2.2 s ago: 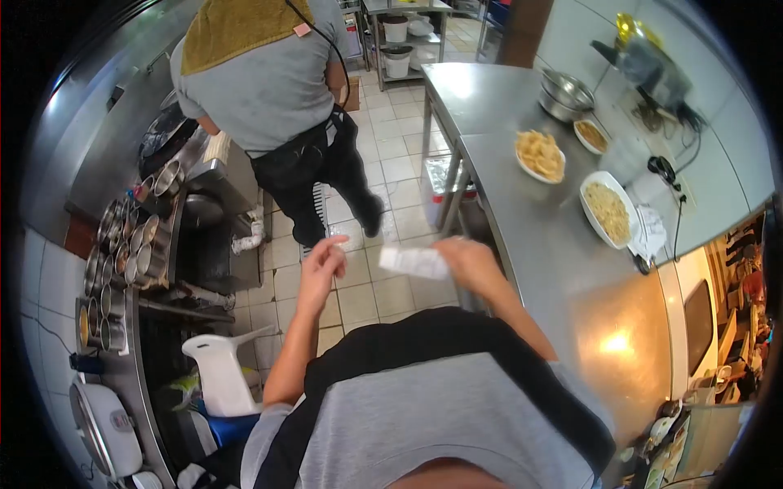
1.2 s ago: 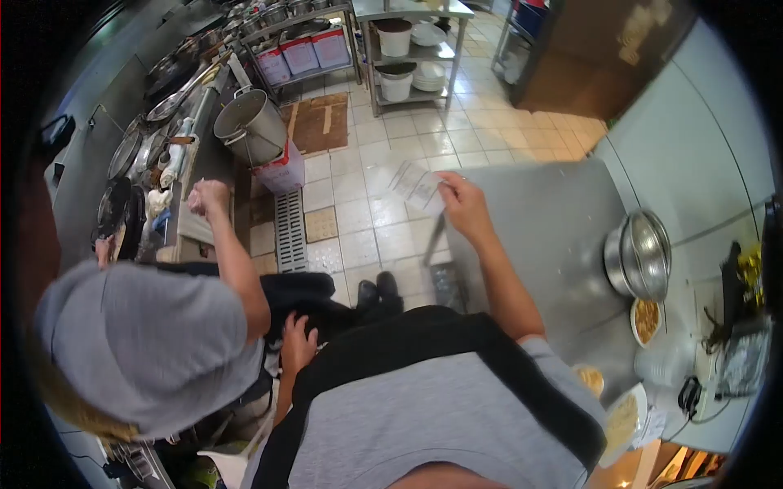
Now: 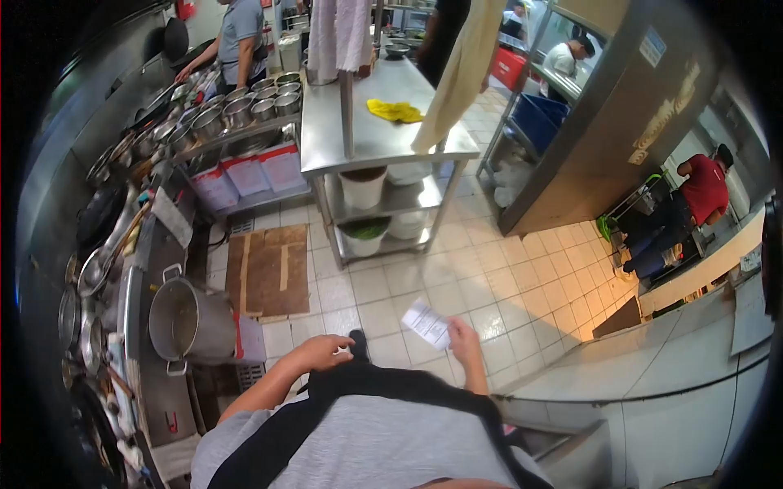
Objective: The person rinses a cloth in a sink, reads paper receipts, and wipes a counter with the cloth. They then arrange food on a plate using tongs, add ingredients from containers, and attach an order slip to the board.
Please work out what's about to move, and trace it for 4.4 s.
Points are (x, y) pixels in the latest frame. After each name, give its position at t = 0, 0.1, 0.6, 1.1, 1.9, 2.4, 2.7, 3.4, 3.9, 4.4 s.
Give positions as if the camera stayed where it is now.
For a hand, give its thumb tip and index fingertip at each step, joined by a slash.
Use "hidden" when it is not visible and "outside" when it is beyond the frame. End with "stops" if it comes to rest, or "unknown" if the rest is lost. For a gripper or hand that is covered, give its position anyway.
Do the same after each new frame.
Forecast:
white paper receipt: (427, 324) (443, 274) (511, 76) hidden hidden hidden hidden hidden hidden hidden
left hand: (350, 358)/(352, 343) (354, 313)/(357, 298) (430, 131)/(427, 109) (449, 106)/(449, 96) (418, 147)/(404, 139) (417, 340)/(397, 352) (479, 430)/(477, 448) (511, 483)/outside outside outside
right hand: (450, 327)/(450, 321) (465, 280)/(465, 276) (510, 91)/(511, 89) (460, 47)/(459, 45) (402, 110)/(399, 109) (323, 240)/(320, 243) (294, 359)/(293, 362) outside outside outside

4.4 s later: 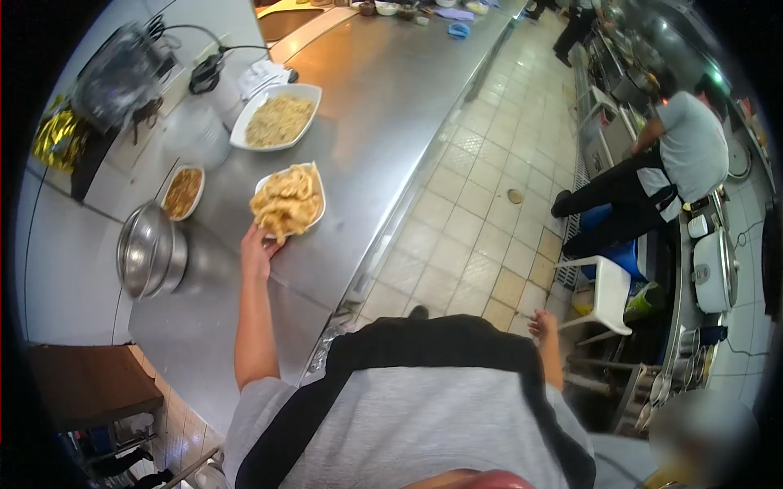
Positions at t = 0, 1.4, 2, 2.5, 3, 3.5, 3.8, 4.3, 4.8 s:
white square plate of fried food: (289, 200) (445, 40) (459, 24) (467, 17) (469, 15) (469, 14) (461, 22) stops
blue cloth: (459, 29) (459, 29) (478, 30) stops
left hand: (266, 226)/(269, 214) (440, 47)/(433, 45) (461, 31)/(452, 29) (485, 28)/(467, 29) (481, 21)/(465, 14) (483, 22)/(464, 17) (456, 19)/(447, 24) (461, 27)/(457, 28) (468, 27)/(465, 30)
right hand: (537, 308)/(535, 310) (477, 30)/(470, 20) (472, 11)/(465, 5) (480, 10)/(476, 8) (476, 16)/(472, 13) (481, 12)/(475, 7) outside outside outside

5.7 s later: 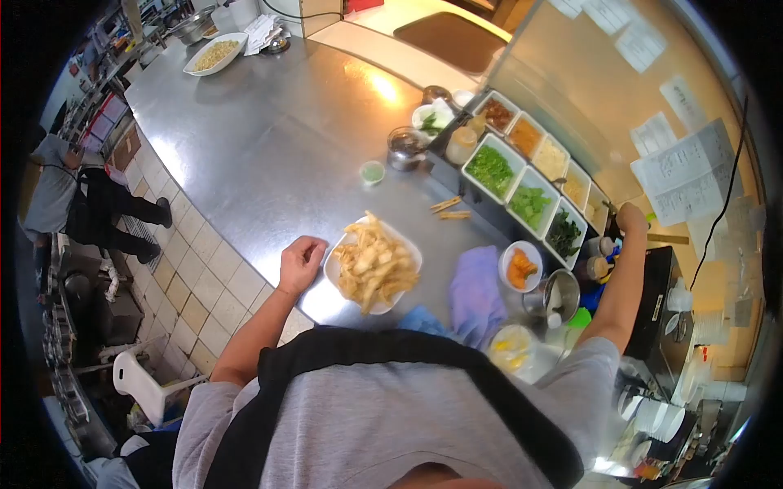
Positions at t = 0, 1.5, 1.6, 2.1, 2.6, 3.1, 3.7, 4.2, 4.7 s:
dark tongs: hidden (377, 327) (365, 316) (396, 321) (409, 326) (386, 308) (423, 286) (422, 288) (401, 297)
left hand: (323, 244)/(321, 243) (329, 275)/(325, 272) (329, 275)/(325, 272) (329, 274)/(329, 253) stops
right hand: (619, 220)/(621, 217) (386, 359)/(392, 342) (377, 351)/(382, 333) (399, 352)/(409, 336) (418, 356)/(424, 342) (393, 338)/(400, 323) (431, 317)/(437, 302) (432, 323)/(430, 305) (405, 343)/(396, 320)

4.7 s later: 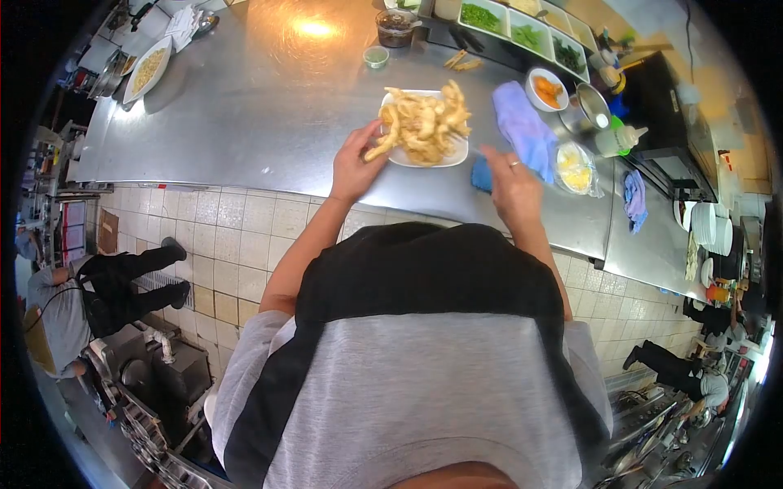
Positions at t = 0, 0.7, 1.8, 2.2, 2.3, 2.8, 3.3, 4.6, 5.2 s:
blue cloth: (483, 175) (483, 175) (483, 175) (483, 175) (483, 175) (483, 175) (483, 175) (472, 134) (480, 148)
dark tongs: (478, 123) (457, 148) (423, 124) (465, 84) (452, 83) (427, 110) (640, 89) hidden hidden
left hand: (387, 154)/(381, 122) (387, 155)/(382, 123) (377, 147)/(368, 115) (381, 149)/(373, 121) (381, 148)/(375, 122) (380, 147)/(372, 121) (381, 144)/(377, 123) (382, 144)/(390, 137) (379, 158)/(382, 139)
right hand: (499, 171)/(483, 149) (485, 174)/(478, 155) (456, 130)/(449, 124) (513, 82)/(498, 71) (500, 76)/(482, 69) (463, 105)/(448, 98) (643, 92)/(648, 88) (461, 107)/(462, 104) (487, 141)/(490, 126)

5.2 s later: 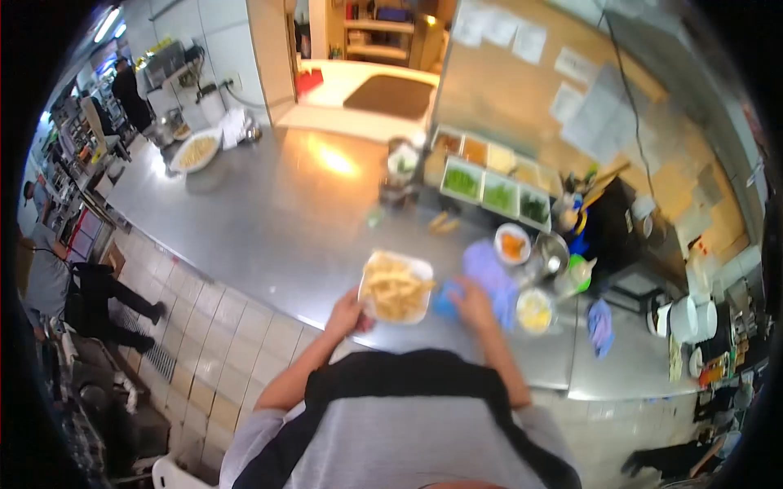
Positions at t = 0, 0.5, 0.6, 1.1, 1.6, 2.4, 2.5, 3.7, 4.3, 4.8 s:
white square plate of fried food: (396, 287) (401, 289) (412, 292) (433, 279) (439, 288) (294, 265) (292, 262) (310, 250) stops
blue cloth: (447, 300) (452, 306) (451, 315) (432, 327) (423, 334) (428, 287) (428, 283) (460, 297) (474, 301) (475, 302)
left hand: (363, 301)/(368, 286) (374, 310)/(377, 289) (381, 312)/(386, 290) (403, 300)/(405, 274) (407, 307)/(412, 280) (280, 294)/(278, 280) (278, 290)/(276, 276) (265, 241)/(274, 236) (216, 261)/(203, 251) (264, 302)/(250, 287)
right hand: (452, 294)/(457, 281) (454, 309)/(460, 290) (457, 300)/(456, 290) (459, 294)/(437, 287) (449, 293)/(427, 293) (423, 301)/(424, 279) (422, 297)/(425, 275) (452, 312)/(453, 293) (462, 308)/(469, 293) (458, 307)/(467, 294)

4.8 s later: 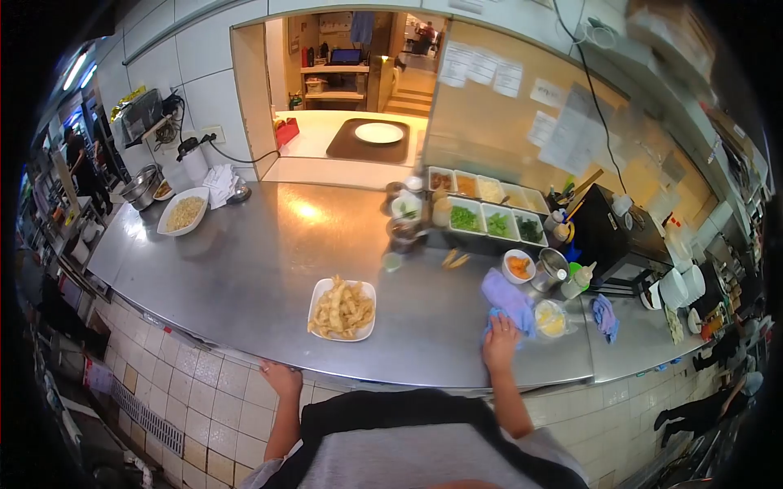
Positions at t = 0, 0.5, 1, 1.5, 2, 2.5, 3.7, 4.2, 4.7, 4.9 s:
wooden clothespin: hidden hidden hidden hidden (487, 397) (399, 392) (330, 277) stops
small green sauce cup: (393, 260) (393, 260) (393, 260) (393, 260) (393, 260) (393, 260) (393, 260) (390, 261) (422, 248) (426, 247)
left hand: (293, 366)/(275, 353) (358, 391)/(351, 379) (355, 398)/(350, 385) (354, 404)/(351, 391) (353, 401)/(351, 386) (396, 408)/(396, 391) (319, 372)/(320, 373) (277, 360)/(284, 362) (251, 315)/(253, 311) (250, 316)/(252, 312)
right hand: (489, 332)/(494, 318) (477, 372)/(484, 358) (481, 412)/(483, 404) (487, 397)/(482, 391) (488, 410)/(486, 409) (402, 390)/(403, 385) (420, 264)/(421, 259) (397, 261)/(399, 249) (421, 254)/(424, 245) (410, 267)/(406, 261)

